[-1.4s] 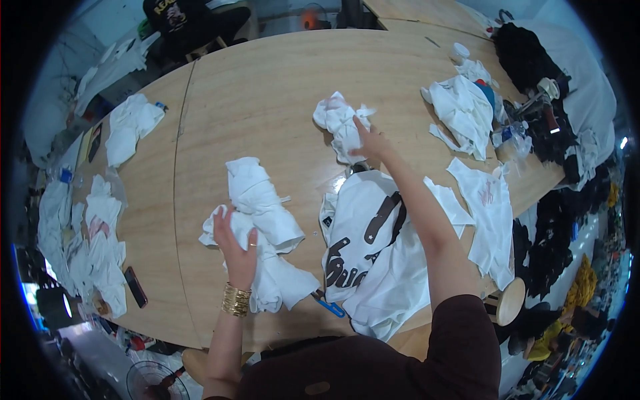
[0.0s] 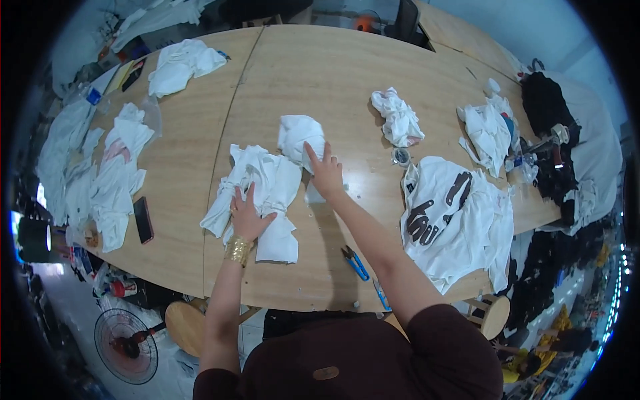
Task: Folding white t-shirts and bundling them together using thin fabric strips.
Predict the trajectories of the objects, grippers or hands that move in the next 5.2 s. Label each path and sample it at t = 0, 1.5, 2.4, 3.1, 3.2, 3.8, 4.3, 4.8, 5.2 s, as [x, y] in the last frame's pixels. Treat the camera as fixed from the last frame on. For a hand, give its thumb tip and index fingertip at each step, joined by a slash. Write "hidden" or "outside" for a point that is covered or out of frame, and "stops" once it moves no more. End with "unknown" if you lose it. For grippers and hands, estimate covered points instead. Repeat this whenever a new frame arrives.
stack of tied white t-shirt bundles: [265, 188] [388, 113] [398, 118] stops
white shirt panel with pink print: [500, 230] [500, 230] [500, 230] [500, 230] [500, 230] [531, 234] [494, 250] [502, 255] [502, 255]
white fabric scrap with pink marks: [487, 135] [487, 135] [487, 135] [487, 135] [487, 135] [487, 135] [487, 135] [489, 136] [454, 135]
blue thread snips with black blades: [355, 263] [355, 263] [358, 263] [391, 244] stops
blue thread snips with silver blades: [381, 294] [381, 294] hidden [404, 289] [408, 279] stops
left hand: [275, 213]/[253, 181] [394, 103]/[379, 108] [257, 222]/[260, 217] [321, 227]/[321, 208] unknown
right hand: [323, 166]/[318, 140] [408, 97]/[412, 99] [363, 272]/[371, 250] [405, 258]/[410, 246] [451, 237]/[458, 229] [566, 245]/[567, 244] [517, 222]/[520, 221] [476, 152]/[488, 143] [474, 146]/[473, 146]

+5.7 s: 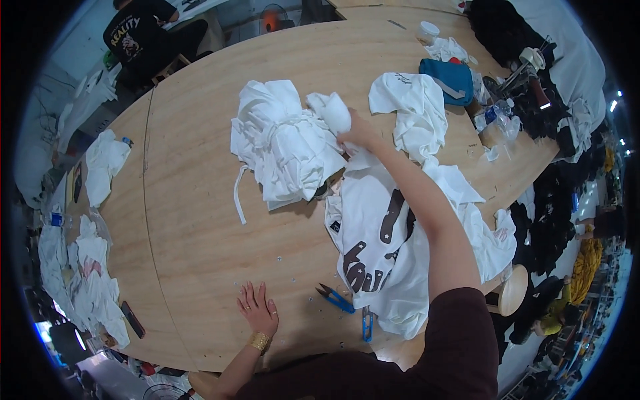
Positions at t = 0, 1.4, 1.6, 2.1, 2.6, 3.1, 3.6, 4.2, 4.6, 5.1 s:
white shirt panel with pink print: [493, 240] [493, 240] [493, 240] [493, 240] [493, 240] [493, 240] [494, 235] [519, 248] [514, 250] [231, 214]
white t-shirt with black script logo: [412, 110] [503, 119] [347, 173] [178, 212] [200, 271] stops

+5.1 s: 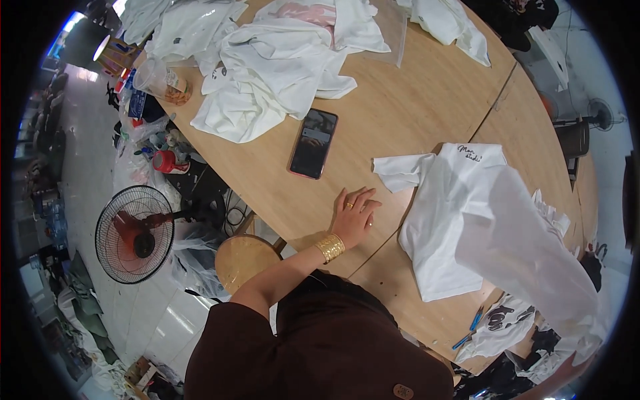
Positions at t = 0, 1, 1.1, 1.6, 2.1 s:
white shirt panel with pink print: [530, 255] [462, 223] stops
right hand: [576, 319]/[587, 311] [463, 294]/[464, 283] [462, 296]/[463, 285] [449, 302]/[451, 290] [446, 302]/[448, 291]

